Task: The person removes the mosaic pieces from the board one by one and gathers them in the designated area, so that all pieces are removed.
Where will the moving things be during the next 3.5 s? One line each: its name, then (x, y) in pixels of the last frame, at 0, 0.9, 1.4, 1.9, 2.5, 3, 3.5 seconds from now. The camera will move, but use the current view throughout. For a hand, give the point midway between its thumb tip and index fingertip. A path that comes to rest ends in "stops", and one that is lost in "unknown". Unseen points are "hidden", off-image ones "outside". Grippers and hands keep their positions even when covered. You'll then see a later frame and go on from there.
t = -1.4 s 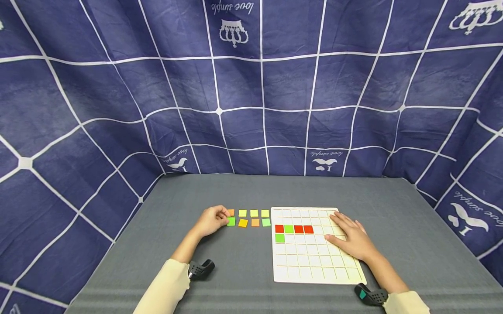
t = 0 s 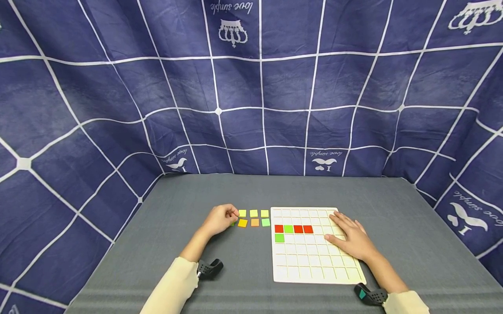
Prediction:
left hand: (233, 220) (254, 221) (262, 223) (274, 226) (278, 230) stops

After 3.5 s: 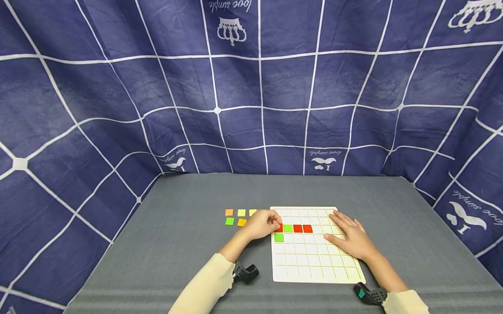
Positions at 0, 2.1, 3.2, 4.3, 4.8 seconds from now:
red square mosaic tile: (279, 229) (266, 230) (266, 232) hidden hidden
left hand: (278, 228) (264, 231) (266, 229) (283, 228) (286, 230)

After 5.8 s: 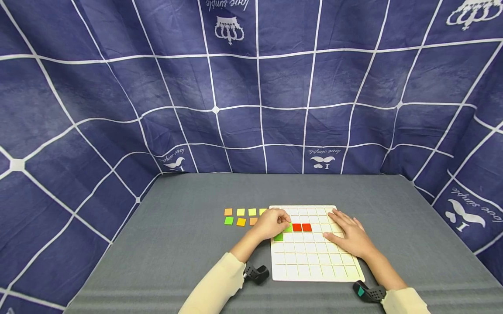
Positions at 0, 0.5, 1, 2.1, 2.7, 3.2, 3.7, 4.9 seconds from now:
green square mosaic tile: (288, 228) (286, 227) (278, 226) (262, 227) (256, 230) (253, 232) (253, 232) hidden
left hand: (288, 227) (287, 225) (278, 223) (261, 224) (255, 228) (251, 231) (251, 229) (276, 229)

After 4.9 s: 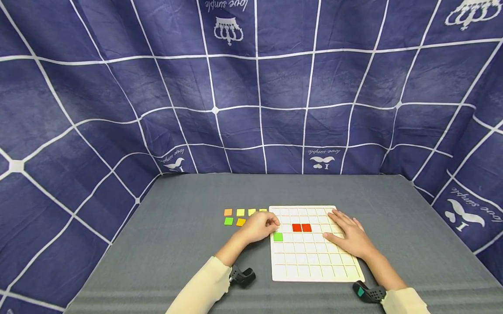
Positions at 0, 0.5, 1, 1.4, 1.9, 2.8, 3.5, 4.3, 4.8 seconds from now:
red square mosaic tile: (296, 228) (296, 228) (296, 228) (296, 228) (296, 228) (298, 227) (286, 226) (272, 227) (264, 226)
left hand: (275, 230) (282, 231) (289, 230) (296, 230) (297, 232) (297, 227) (285, 226) (271, 226) (262, 225)

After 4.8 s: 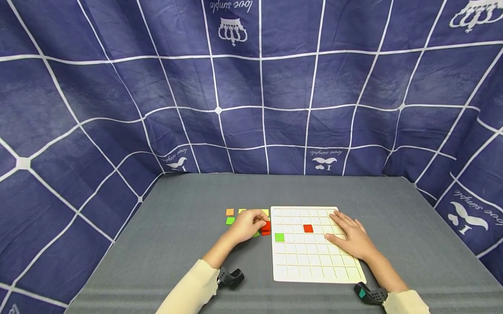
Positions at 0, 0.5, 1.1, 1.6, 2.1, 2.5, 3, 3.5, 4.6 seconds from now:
red square mosaic tile: (266, 226) (257, 224) (249, 223) (242, 227) (240, 231) stops
left hand: (264, 225) (254, 223) (246, 222) (238, 227) (237, 232) (238, 232) (241, 227) (254, 226) (281, 225)

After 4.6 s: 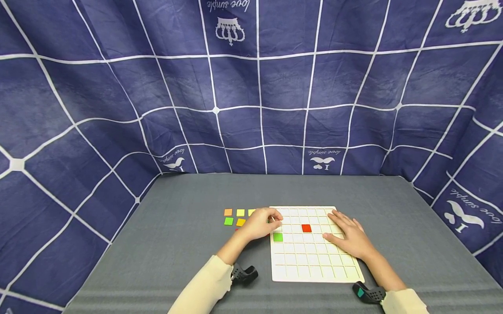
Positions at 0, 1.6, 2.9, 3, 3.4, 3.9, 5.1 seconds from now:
red square mosaic tile: (307, 228) (307, 228) (307, 228) (306, 227) (298, 226) (289, 226) (273, 227)
left hand: (279, 225) (307, 229) (307, 226) (307, 226) (298, 225) (290, 226) (273, 227)

